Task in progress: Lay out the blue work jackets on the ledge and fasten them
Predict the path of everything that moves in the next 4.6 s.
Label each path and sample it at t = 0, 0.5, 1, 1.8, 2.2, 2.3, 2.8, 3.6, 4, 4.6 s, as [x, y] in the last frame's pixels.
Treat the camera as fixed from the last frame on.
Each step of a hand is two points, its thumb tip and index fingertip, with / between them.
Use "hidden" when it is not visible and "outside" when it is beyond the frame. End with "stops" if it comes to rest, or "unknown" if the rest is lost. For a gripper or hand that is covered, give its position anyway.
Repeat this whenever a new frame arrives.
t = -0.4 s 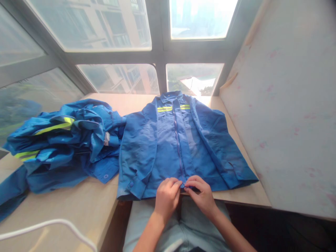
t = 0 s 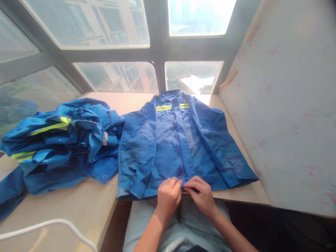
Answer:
left hand: [180, 186]/[183, 183] [177, 187]/[181, 185] [177, 187]/[181, 183] [180, 187]/[184, 183] [182, 189]/[185, 186] [182, 190]/[184, 187] [182, 191]/[184, 184] [180, 182]/[181, 182] [181, 178]/[186, 175] [181, 173]/[184, 175]
right hand: [187, 187]/[184, 188] [187, 189]/[181, 190] [186, 187]/[182, 188] [187, 185]/[187, 187] [188, 182]/[185, 186] [188, 184]/[184, 187] [189, 191]/[183, 188] [189, 186]/[182, 183] [189, 178]/[182, 176] [185, 174]/[181, 172]

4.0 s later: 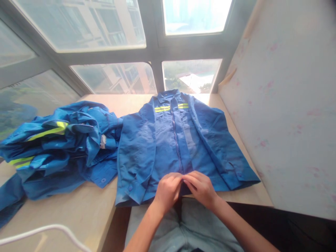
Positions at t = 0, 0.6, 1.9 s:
blue work jacket with yellow reflective stripes: [177, 145] [176, 145] [167, 152]
left hand: [180, 181]/[186, 178] [181, 176]/[183, 178] [100, 173]/[100, 171]
right hand: [188, 181]/[181, 179] [184, 177]/[180, 175] [227, 154]/[224, 148]

